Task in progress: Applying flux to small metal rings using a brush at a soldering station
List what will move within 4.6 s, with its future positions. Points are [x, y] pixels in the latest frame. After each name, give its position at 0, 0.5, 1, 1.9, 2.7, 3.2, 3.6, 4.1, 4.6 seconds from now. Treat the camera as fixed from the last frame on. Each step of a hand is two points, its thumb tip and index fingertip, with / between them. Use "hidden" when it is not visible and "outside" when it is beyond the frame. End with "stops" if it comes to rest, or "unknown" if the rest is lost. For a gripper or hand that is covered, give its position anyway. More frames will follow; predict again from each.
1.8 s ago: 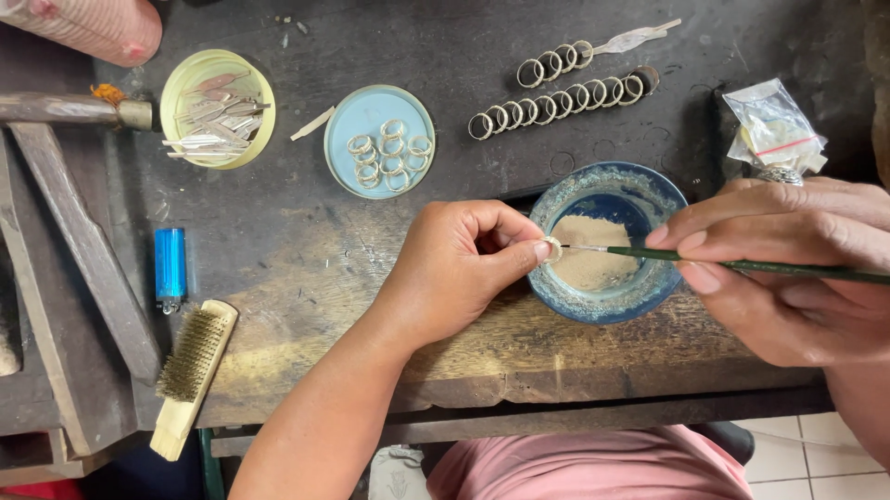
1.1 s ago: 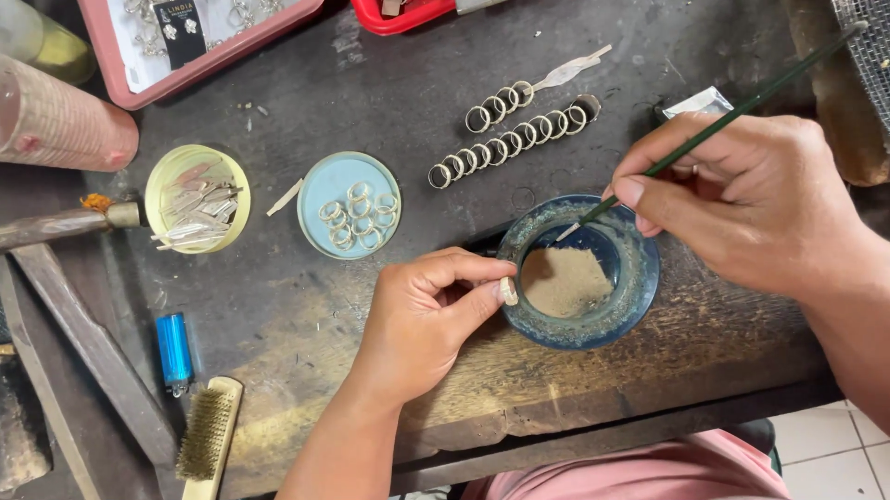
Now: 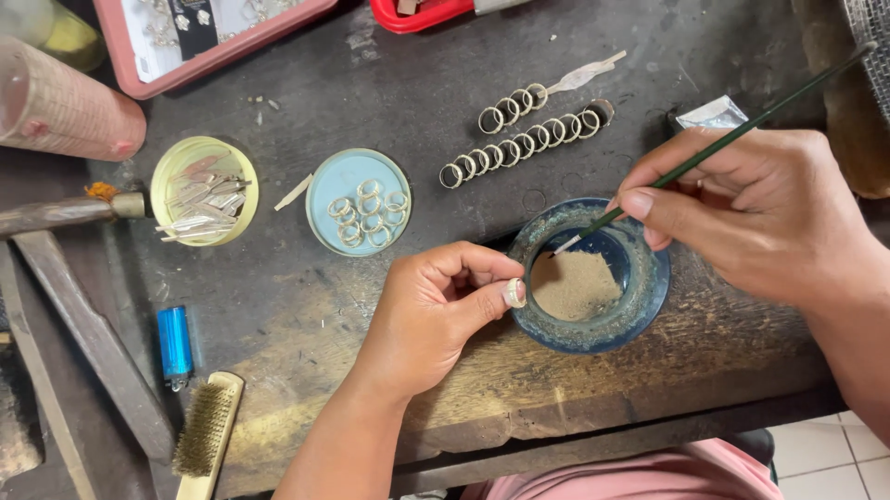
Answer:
thin green paintbrush: [715, 147] [735, 283] [713, 290] [704, 293] [698, 299] [697, 303] [707, 269] [754, 229] [752, 198]
right hand: [628, 197]/[623, 197] [675, 296]/[666, 273] [654, 296]/[652, 279] [653, 298]/[657, 286] [654, 300]/[651, 289] [656, 305]/[653, 293] [704, 281]/[684, 252] [668, 252]/[655, 241] [667, 227]/[662, 227]

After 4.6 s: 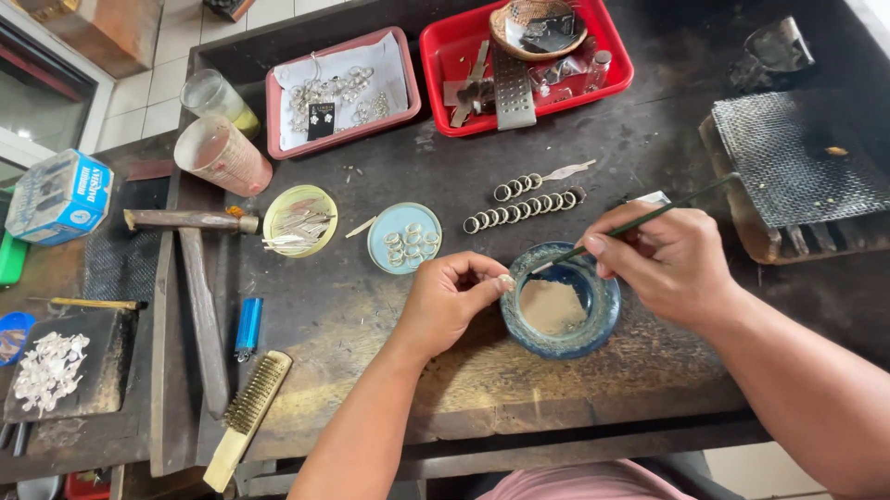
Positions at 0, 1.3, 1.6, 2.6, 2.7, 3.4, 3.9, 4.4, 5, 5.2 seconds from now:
thin green paintbrush: [634, 224] [809, 253] [715, 293] [636, 203] [636, 204] [634, 213] [629, 273] [623, 274] [639, 226] [634, 205]
small silver ring: [506, 282] [503, 333] [502, 336] [513, 275] [513, 276] [515, 278] [519, 279] stops
left hand: [509, 283]/[506, 278] [499, 337]/[499, 330] [499, 335]/[496, 326] [508, 278]/[508, 269] [508, 279]/[508, 269] [512, 283]/[512, 273] [517, 288]/[516, 278] stops
right hand: [590, 239]/[589, 240] [780, 291]/[768, 288] [640, 302]/[647, 302] [593, 226]/[596, 229] [594, 228]/[596, 229] [599, 230]/[599, 230] [600, 277]/[598, 265] [593, 275]/[590, 266] [605, 234]/[601, 239] [595, 222]/[601, 227]

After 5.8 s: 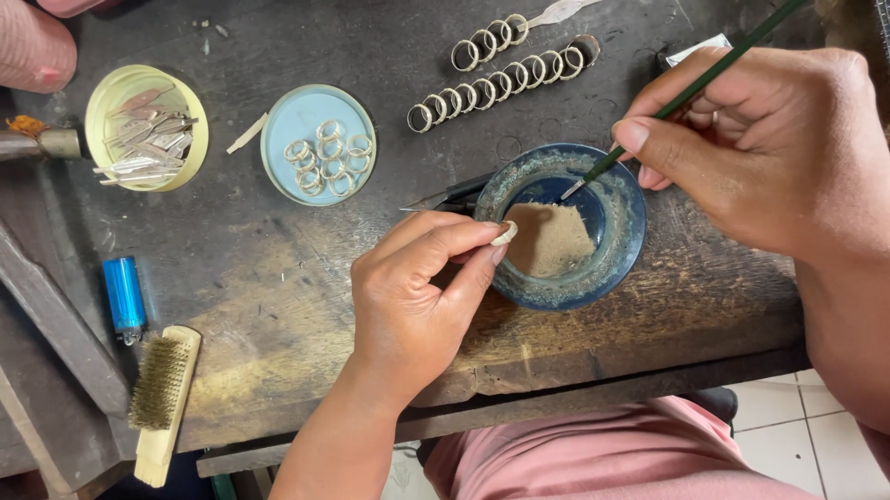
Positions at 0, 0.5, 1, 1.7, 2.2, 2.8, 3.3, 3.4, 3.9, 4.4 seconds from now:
thin green paintbrush: [698, 86] [706, 225] [697, 233] [695, 241] [691, 250] [687, 259] [682, 262] [682, 264] [686, 272] [705, 96]
small silver ring: [505, 233] [501, 238] [502, 241] [504, 241] [504, 240] [503, 243] [503, 246] [503, 246] [504, 251] [504, 257]
left hand: [503, 241]/[503, 231] [501, 246]/[498, 242] [497, 248]/[500, 238] [500, 249]/[501, 240] [499, 251]/[501, 242] [500, 250]/[499, 244] [499, 250]/[498, 247] [499, 251]/[498, 246] [500, 254]/[500, 252] [494, 257]/[498, 266]
right hand: [615, 121]/[624, 128] [635, 228]/[640, 210] [630, 229]/[626, 219] [629, 239]/[624, 223] [632, 243]/[627, 236] [626, 247]/[621, 244] [628, 253]/[622, 245] [624, 252]/[620, 246] [634, 259]/[625, 250] [617, 130]/[625, 138]

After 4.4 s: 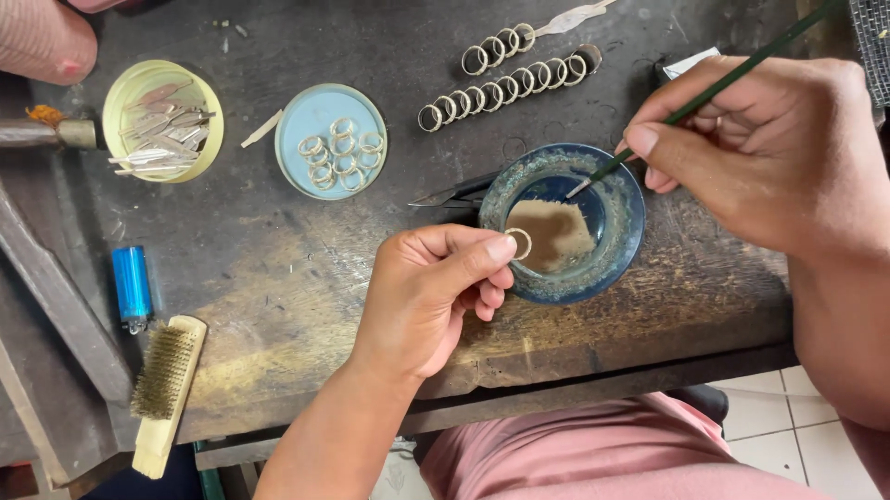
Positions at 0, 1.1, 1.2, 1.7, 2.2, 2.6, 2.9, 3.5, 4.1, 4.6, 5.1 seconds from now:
thin green paintbrush: [709, 93] [691, 245] [691, 248] [672, 246] [668, 245] [688, 213] [702, 192] [691, 93] [712, 191] [672, 228] [664, 228]
small silver ring: [517, 244] [514, 229] [513, 228] [510, 228] [510, 228] [513, 227] [498, 231] [491, 227] stops
left hand: [508, 244]/[511, 254] [498, 231]/[513, 238] [496, 230]/[509, 236] [494, 226]/[509, 238] [492, 226]/[508, 238] [496, 230]/[514, 233] [496, 234]/[519, 232] [488, 227]/[512, 235] stops
right hand: [627, 125]/[635, 132] [635, 233]/[639, 226] [632, 234]/[635, 224] [612, 234]/[619, 220] [617, 233]/[615, 224] [666, 216]/[660, 203] [690, 191]/[667, 186] [610, 123]/[622, 131] [661, 200]/[661, 178] [610, 224]/[606, 206] [611, 225]/[610, 205]

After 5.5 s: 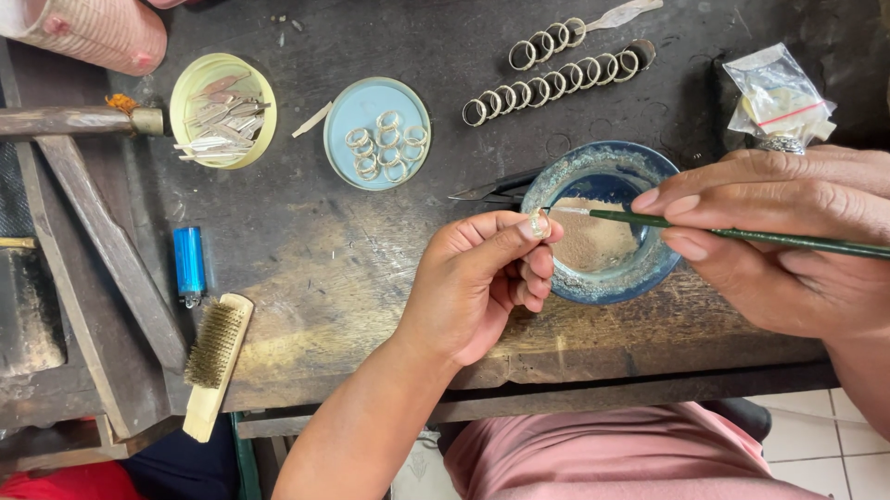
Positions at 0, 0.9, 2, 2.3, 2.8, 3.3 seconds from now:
thin green paintbrush: [729, 232] [714, 192] outside outside outside [760, 131]
small silver ring: [540, 222] [528, 231] [532, 312] [536, 321] [538, 310] [563, 73]
left hand: [540, 226]/[556, 236] [516, 234]/[516, 247] [521, 317]/[531, 313] [524, 321]/[532, 318] [531, 313]/[537, 310] [550, 72]/[565, 58]
right hand: [668, 228]/[670, 209] [660, 214]/[662, 209] outside outside [863, 340]/[856, 320] [714, 113]/[679, 82]

